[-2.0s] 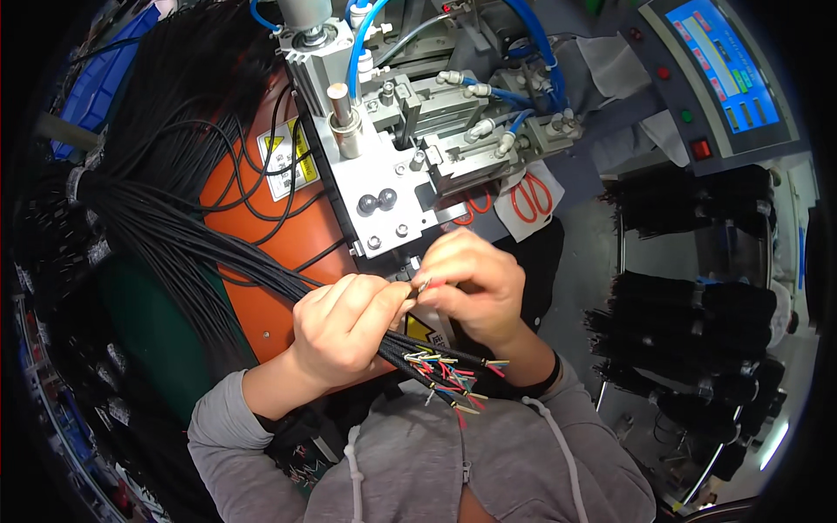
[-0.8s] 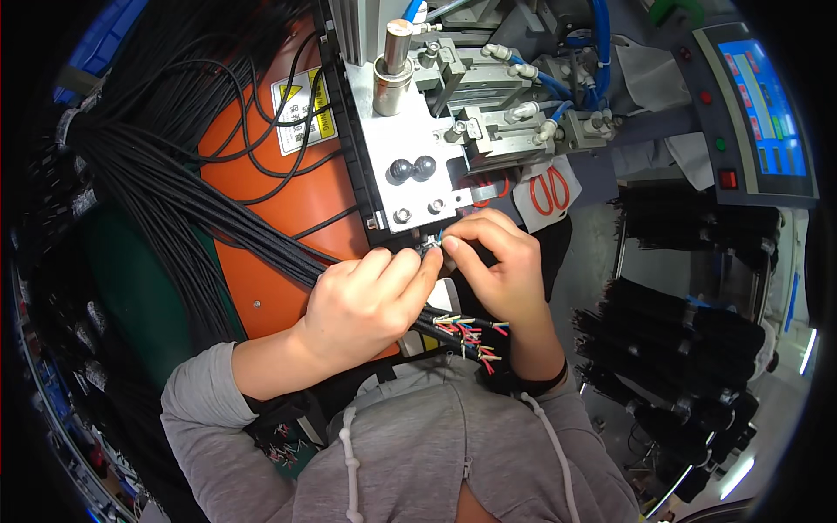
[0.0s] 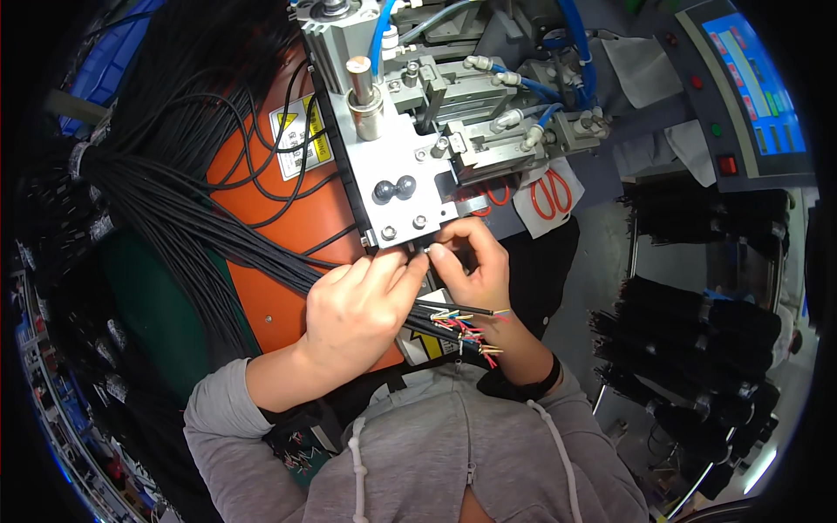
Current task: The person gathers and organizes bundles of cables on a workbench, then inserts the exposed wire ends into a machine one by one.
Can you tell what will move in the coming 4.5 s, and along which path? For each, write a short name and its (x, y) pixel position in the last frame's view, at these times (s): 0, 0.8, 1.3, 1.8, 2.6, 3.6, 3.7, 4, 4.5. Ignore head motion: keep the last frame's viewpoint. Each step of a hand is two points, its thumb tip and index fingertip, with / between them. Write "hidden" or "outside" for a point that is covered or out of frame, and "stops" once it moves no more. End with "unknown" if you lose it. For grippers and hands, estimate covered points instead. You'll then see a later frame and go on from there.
left hand: (404, 281)/(420, 256) (417, 296)/(424, 274) (421, 298)/(412, 288) (409, 301)/(431, 274) (405, 279)/(416, 253) (418, 293)/(416, 274) (417, 291)/(414, 274) (411, 293)/(411, 280) (407, 298)/(432, 270)
right hand: (431, 240)/(439, 244) (433, 288)/(444, 274) (430, 286)/(446, 270) (454, 267)/(463, 263) (437, 250)/(437, 250) (432, 276)/(446, 258) (430, 275)/(445, 258) (431, 271)/(452, 267) (446, 262)/(455, 261)

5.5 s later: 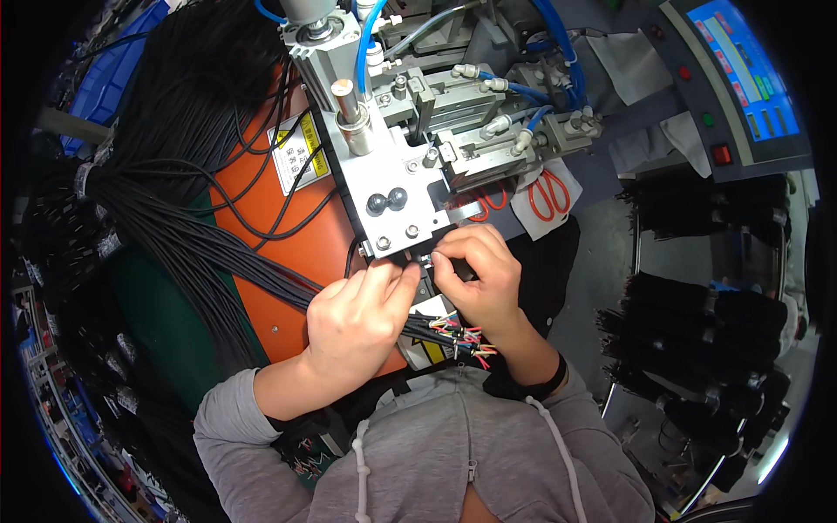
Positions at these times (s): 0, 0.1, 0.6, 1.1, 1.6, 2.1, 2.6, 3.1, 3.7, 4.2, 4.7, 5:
bundle of black cables with exposed colored wire ends: (264, 272) (262, 275) (258, 266) (259, 270) (268, 272) (267, 278) (262, 275) (257, 273) (259, 280) (256, 281) (262, 286) (263, 290)
left hand: (399, 293)/(410, 269) (394, 295)/(400, 277) (426, 304)/(427, 279) (411, 296)/(409, 284) (410, 305)/(429, 281) (405, 297)/(417, 266) (399, 291)/(409, 268) (403, 300)/(414, 273) (421, 307)/(421, 278) (415, 311)/(413, 293) (408, 308)/(433, 277) (402, 302)/(426, 267)
right hand: (436, 254)/(442, 249) (437, 255)/(442, 246) (442, 310)/(448, 292) (429, 281)/(444, 271) (450, 279)/(459, 272) (437, 257)/(445, 259) (432, 253)/(441, 255) (448, 296)/(459, 285) (428, 305)/(446, 287) (437, 292)/(456, 283) (448, 267)/(454, 260) (442, 262)/(448, 262)

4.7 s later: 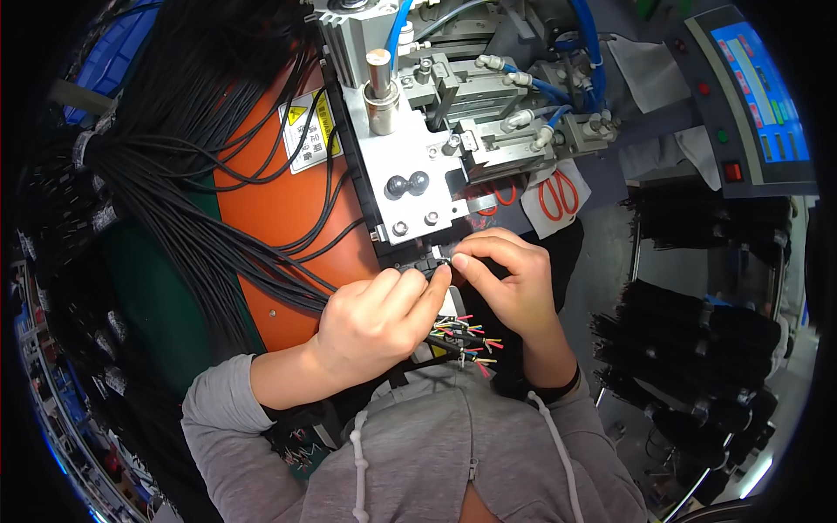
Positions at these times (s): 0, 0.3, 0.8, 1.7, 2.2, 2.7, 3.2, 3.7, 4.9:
left hand: (413, 300)/(441, 269) (407, 293)/(434, 259) (410, 281)/(429, 253) (421, 287)/(428, 263) (425, 289)/(426, 272) (412, 296)/(438, 267) (410, 289)/(426, 257) (403, 284)/(415, 261) (418, 299)/(421, 284)
right hand: (456, 260)/(463, 253) (450, 255)/(456, 254) (443, 250)/(450, 249) (445, 287)/(457, 269) (429, 285)/(448, 265) (455, 271)/(463, 263) (446, 249)/(453, 249) (440, 241)/(447, 240) (445, 273)/(461, 263)

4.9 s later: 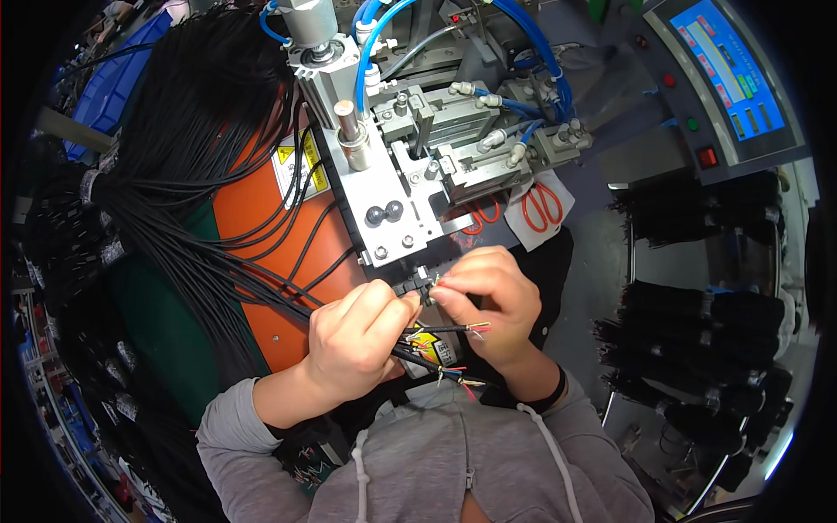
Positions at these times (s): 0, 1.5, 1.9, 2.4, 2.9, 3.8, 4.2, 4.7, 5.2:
bundle of black cables with exposed colored wire ends: (259, 285) (263, 290) (256, 294) (255, 283) (262, 286) (269, 287) stops
left hand: (408, 316)/(409, 301) (399, 303)/(412, 275) (387, 307)/(386, 290) (423, 318)/(420, 294) (414, 315)/(412, 297) (397, 319)/(415, 288) (403, 315)/(425, 289) (396, 309)/(421, 278) (402, 301)/(410, 278)
right hand: (430, 290)/(444, 279) (432, 267)/(438, 266) (432, 271)/(440, 262) (430, 306)/(440, 296) (438, 317)/(446, 279) (442, 286)/(456, 282) (446, 297)/(455, 289) (438, 269)/(445, 267) (434, 270)/(439, 267)

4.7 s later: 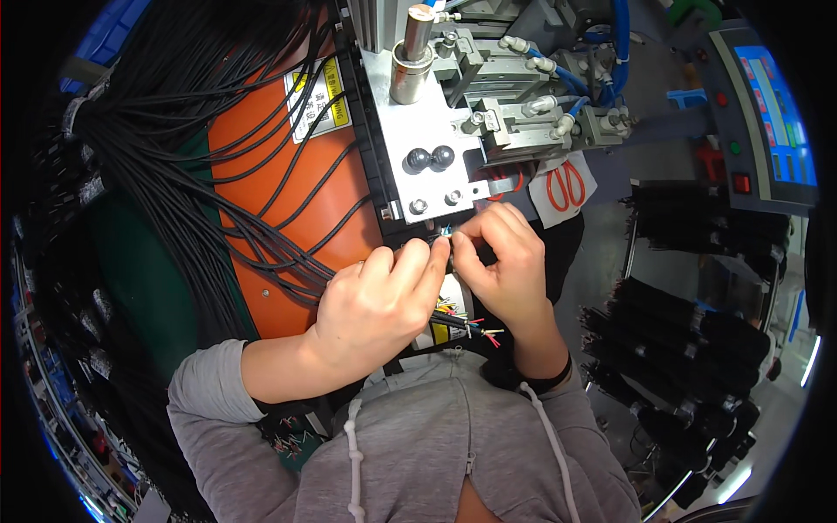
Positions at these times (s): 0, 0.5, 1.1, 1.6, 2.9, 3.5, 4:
bundle of black cables with exposed colored wire ends: (268, 243) (266, 238) (254, 225) (273, 259) hidden (223, 238) (268, 235)
bundle of black cables with metal connectors: (203, 37) (203, 37) (203, 37) (203, 37) outside (207, 1) hidden
left hand: (408, 274)/(441, 242) (416, 265)/(430, 241) (390, 269)/(392, 249) (293, 51)/(294, 24) outside outside unknown
right hand: (459, 234)/(468, 234) (451, 234)/(458, 232) (453, 238)/(465, 224) (395, 356)/(387, 347) (357, 320)/(360, 302) (378, 345)/(378, 329) (407, 326)/(404, 308)

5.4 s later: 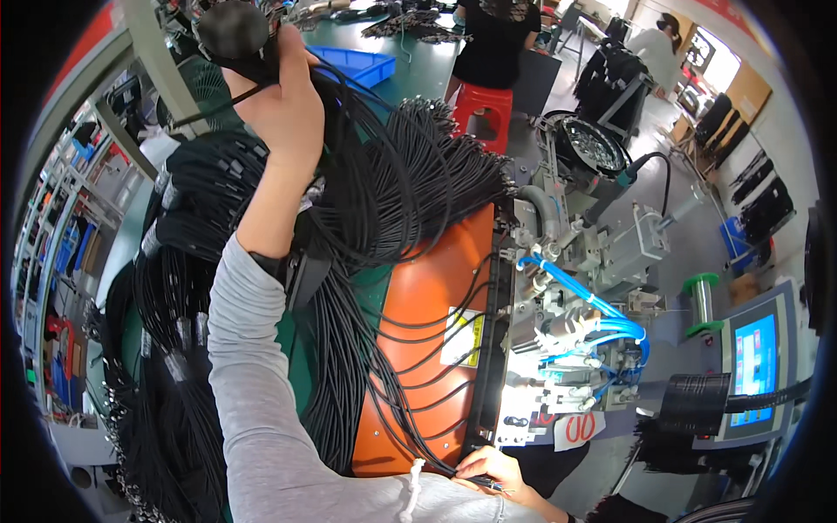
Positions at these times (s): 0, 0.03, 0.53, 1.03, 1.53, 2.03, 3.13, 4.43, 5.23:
bundle of black cables with exposed colored wire ends: (379, 379) (377, 377) (378, 387) (379, 391) (383, 398) (363, 412) (360, 390) (417, 419) (421, 418)
bundle of black cables with metal connectors: (320, 111) (327, 111) (399, 163) (409, 176) (396, 162) (395, 189) stops
left hand: (315, 44)/(303, 43) (318, 31)/(302, 31) (429, 251)/(457, 193) (406, 249)/(444, 214) (411, 219)/(445, 187) (318, 312)/(304, 289) (358, 371)/(364, 369) (467, 475)/(487, 468) (484, 465)/(490, 457)
right hand: (457, 484)/(459, 474) (457, 483)/(459, 473) (456, 485)/(458, 475) (447, 484)/(454, 474) (429, 475)/(428, 469) (414, 496)/(399, 494) (359, 395)/(387, 361) (504, 480)/(508, 467) (490, 463)/(504, 456)

